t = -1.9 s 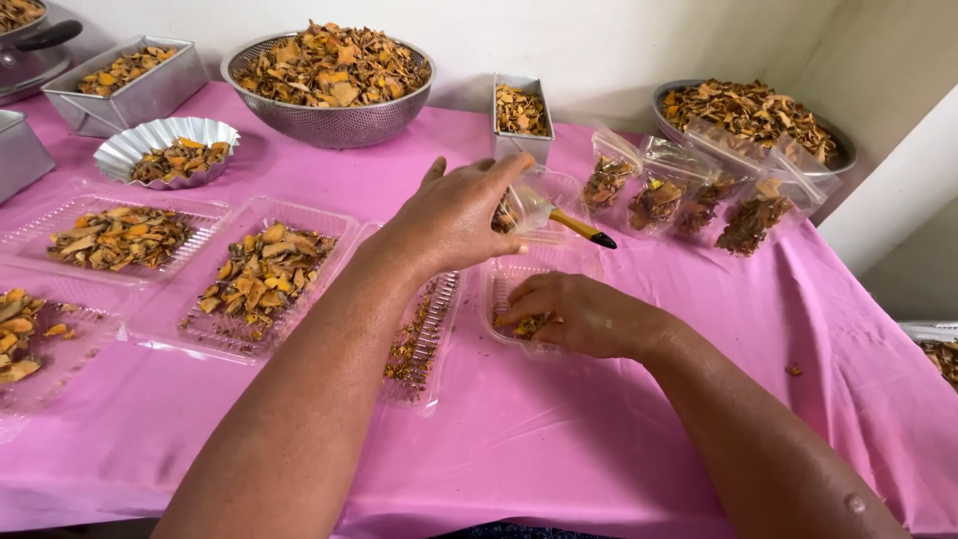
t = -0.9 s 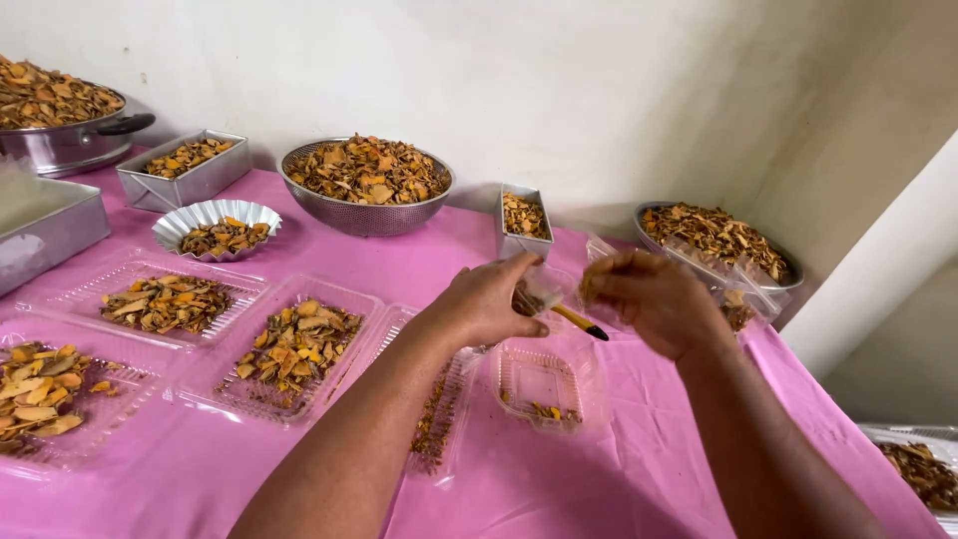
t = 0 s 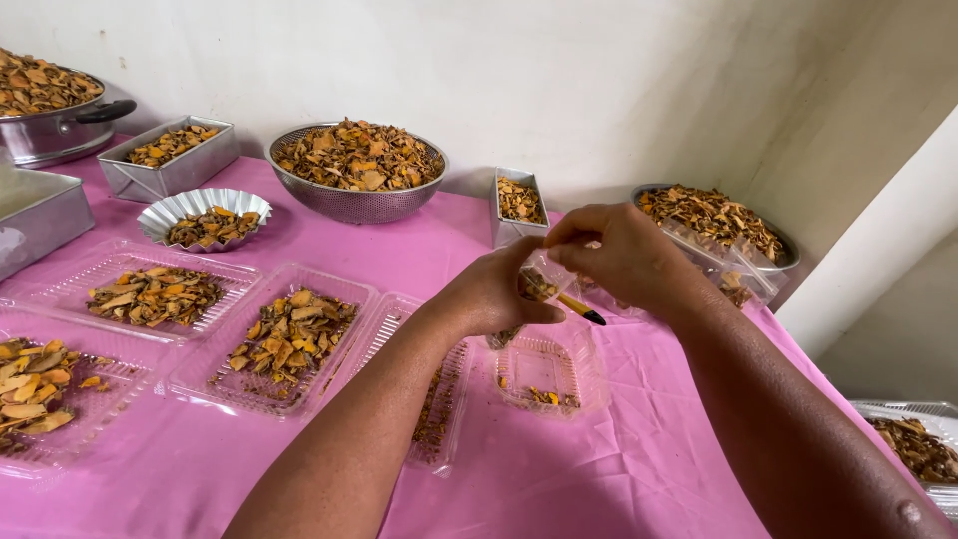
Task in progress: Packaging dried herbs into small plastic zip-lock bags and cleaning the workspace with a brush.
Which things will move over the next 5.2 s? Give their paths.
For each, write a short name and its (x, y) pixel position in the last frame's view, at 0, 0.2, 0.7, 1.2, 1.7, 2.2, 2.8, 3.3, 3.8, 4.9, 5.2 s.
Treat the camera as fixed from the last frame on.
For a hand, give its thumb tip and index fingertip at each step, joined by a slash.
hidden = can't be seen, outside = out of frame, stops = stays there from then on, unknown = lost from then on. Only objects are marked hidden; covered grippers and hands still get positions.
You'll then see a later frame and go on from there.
small clear zip-lock bag of dried herbs: (533, 286) (535, 286) (504, 253) (513, 257) (519, 260) (524, 264) (525, 271) (521, 281) (518, 280) (522, 289) (525, 290)
left hand: (566, 319)/(551, 242) (567, 321)/(551, 248) (539, 271)/(509, 207) (542, 282)/(523, 213) (541, 294)/(524, 217) (545, 296)/(532, 217) (547, 304)/(535, 226) (538, 316)/(530, 240) (532, 315)/(528, 239) (537, 323)/(536, 247) (536, 328)/(540, 251)
right hand: (555, 257)/(547, 245) (555, 258)/(547, 246) (561, 397)/(554, 394) (538, 378)/(524, 388) (538, 399)/(525, 387) (536, 404)/(530, 397) (532, 405)/(529, 400) (548, 406)/(537, 400) (544, 402)/(545, 397) (564, 395)/(562, 395) (560, 393)/(560, 393)

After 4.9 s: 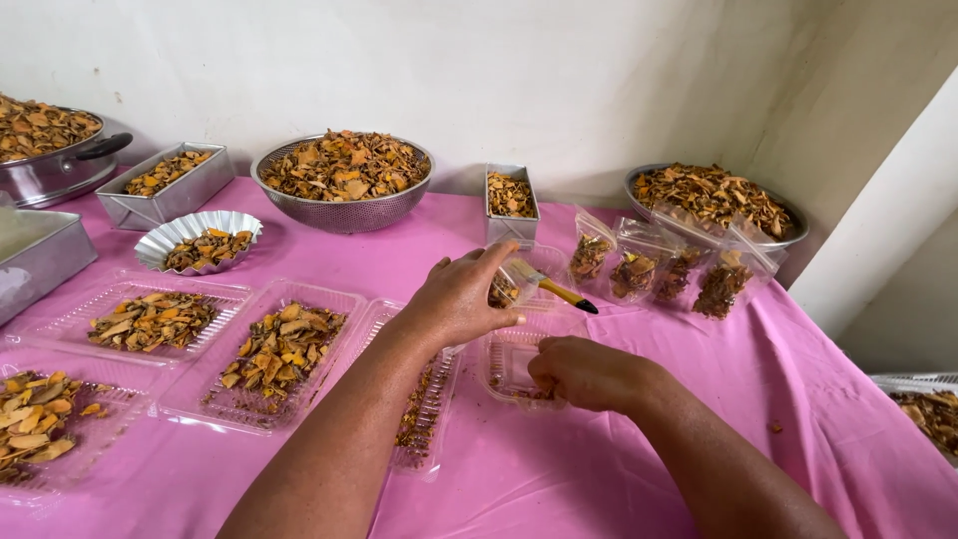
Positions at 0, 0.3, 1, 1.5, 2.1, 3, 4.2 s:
small clear zip-lock bag of dried herbs: (507, 287) (510, 289) (514, 303) (523, 309) (506, 282) (512, 288) (512, 278)
left hand: (524, 321)/(519, 244) (523, 327)/(523, 248) (526, 343)/(527, 266) (539, 351)/(539, 273) (525, 315)/(513, 242) (528, 322)/(520, 248) (541, 309)/(518, 234)
right hand: (563, 391)/(561, 391) (558, 389)/(558, 389) (573, 299)/(572, 283) (545, 296)/(528, 289) (562, 391)/(556, 388) (559, 383)/(551, 380) (540, 313)/(547, 265)

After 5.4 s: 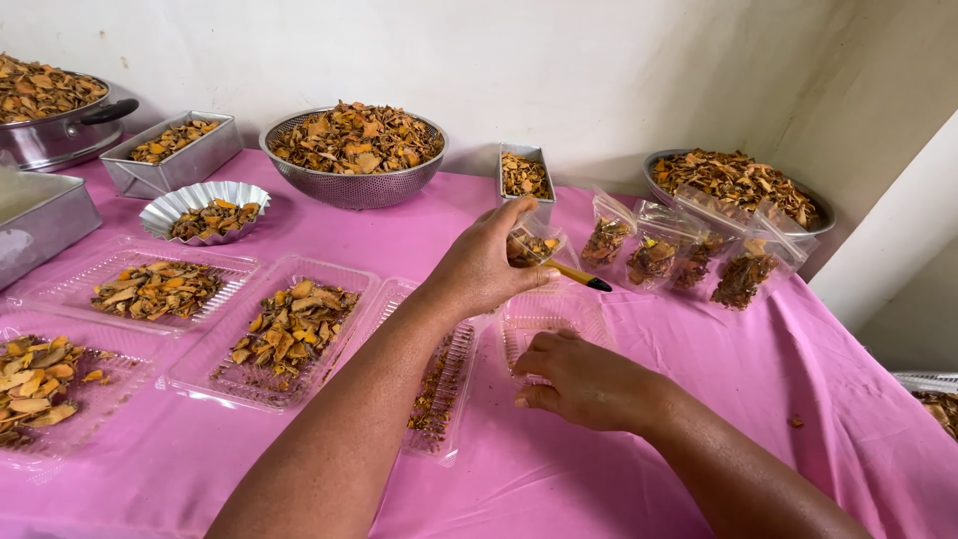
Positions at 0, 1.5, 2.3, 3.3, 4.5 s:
right hand: (514, 400)/(529, 393) (553, 420)/(553, 401) (558, 418)/(572, 400) (565, 387)/(554, 396) (551, 382)/(547, 378)

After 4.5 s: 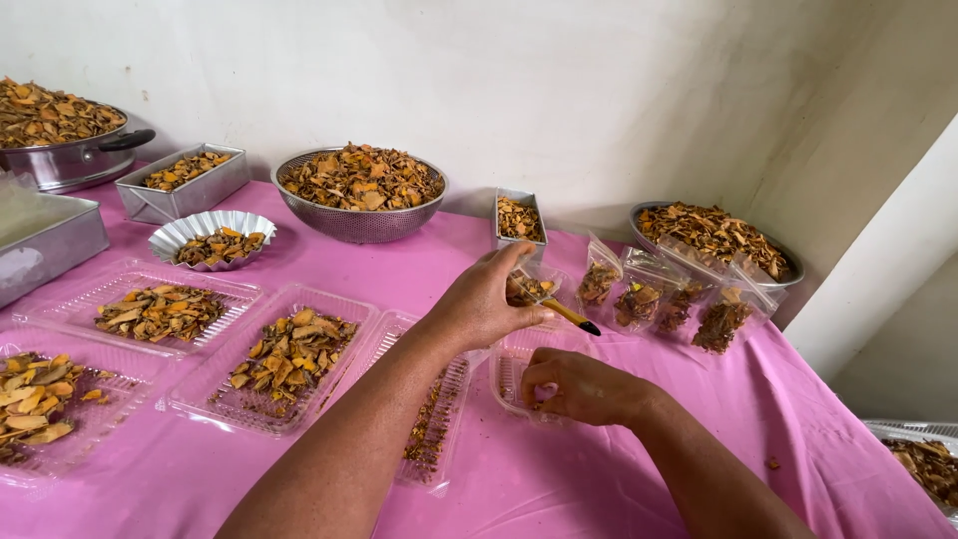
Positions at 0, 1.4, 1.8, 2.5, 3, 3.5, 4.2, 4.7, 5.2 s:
small clear zip-lock bag of dried herbs: (527, 287) (539, 322) (545, 336) (544, 318) (518, 279) stops
left hand: (552, 317)/(536, 246) (558, 368)/(554, 291) (558, 380)/(563, 310) (565, 359)/(557, 283) (545, 309)/(522, 241) (546, 314)/(527, 245) stops
right hand: (540, 415)/(536, 411) (579, 308)/(589, 292) (551, 317)/(560, 301) (572, 316)/(550, 311) (553, 410)/(554, 405) (532, 420)/(516, 414) (526, 409)/(527, 409) (554, 409)/(549, 412) (548, 410)/(548, 402)

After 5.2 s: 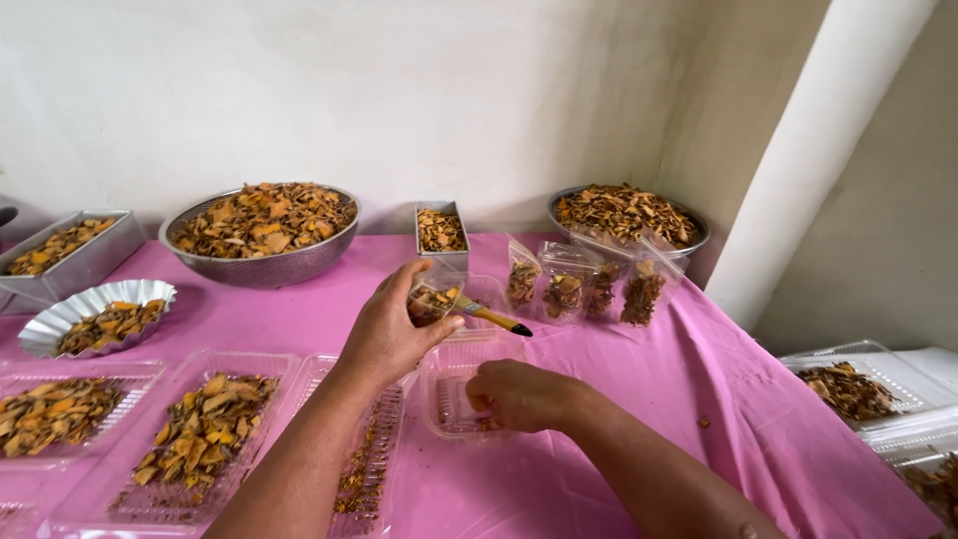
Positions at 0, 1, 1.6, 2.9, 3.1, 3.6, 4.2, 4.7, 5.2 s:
small clear zip-lock bag of dried herbs: (433, 302) (425, 297) (428, 295) (446, 317) (451, 321) (449, 330) (464, 347) (442, 311) (436, 304)
left hand: (463, 332)/(431, 266) (458, 326)/(426, 263) (459, 318)/(423, 256) (471, 344)/(447, 273) (474, 351)/(455, 279) (467, 371)/(460, 297) (487, 385)/(474, 313) (468, 341)/(443, 281) (463, 327)/(434, 267)
right hand: (492, 420)/(490, 412) (471, 430)/(472, 424) (491, 422)/(481, 420) (492, 424)/(486, 427) (490, 422)/(486, 422) (510, 337)/(503, 323) (486, 334)/(465, 337) (503, 330)/(492, 319) (466, 446)/(483, 456)

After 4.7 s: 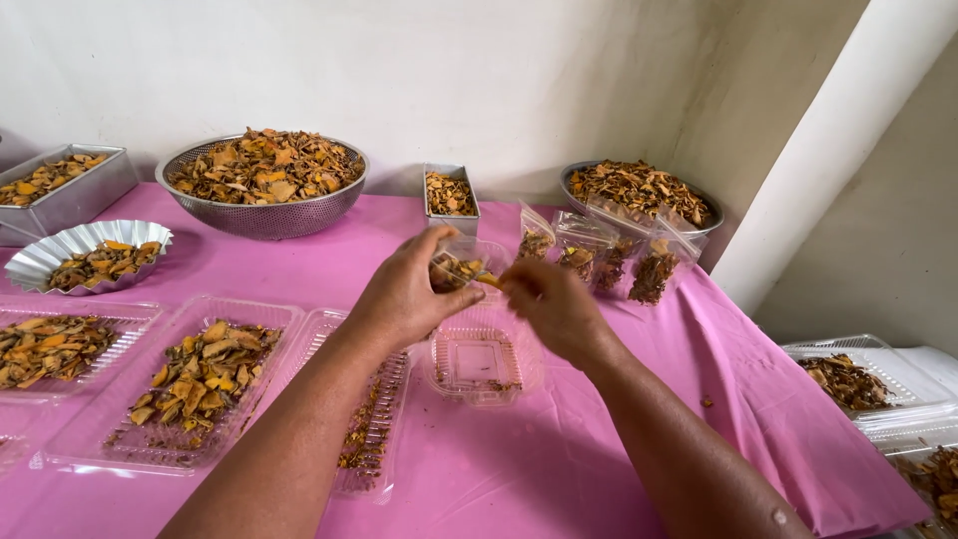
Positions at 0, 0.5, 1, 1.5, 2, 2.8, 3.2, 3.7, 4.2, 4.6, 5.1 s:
small clear zip-lock bag of dried herbs: (455, 269) (448, 262) (449, 262) (449, 264) (450, 263) (449, 265) (450, 264) (451, 268) (457, 274) (464, 287) (471, 301)
left hand: (481, 301)/(458, 239) (475, 287)/(448, 224) (473, 290)/(449, 225) (476, 293)/(449, 226) (478, 293)/(451, 225) (479, 295)/(452, 226) (478, 299)/(452, 227) (478, 300)/(453, 230) (481, 308)/(462, 233) (482, 325)/(473, 253) (486, 345)/(481, 278)
right hand: (514, 293)/(504, 282) (469, 407)/(485, 418) (462, 423)/(482, 416) (465, 415)/(496, 409) (456, 416)/(461, 404) (468, 401)/(456, 406) (462, 399)/(454, 404) (458, 403)/(450, 410) (452, 385)/(448, 388) (512, 290)/(511, 276) (490, 296)/(480, 292)

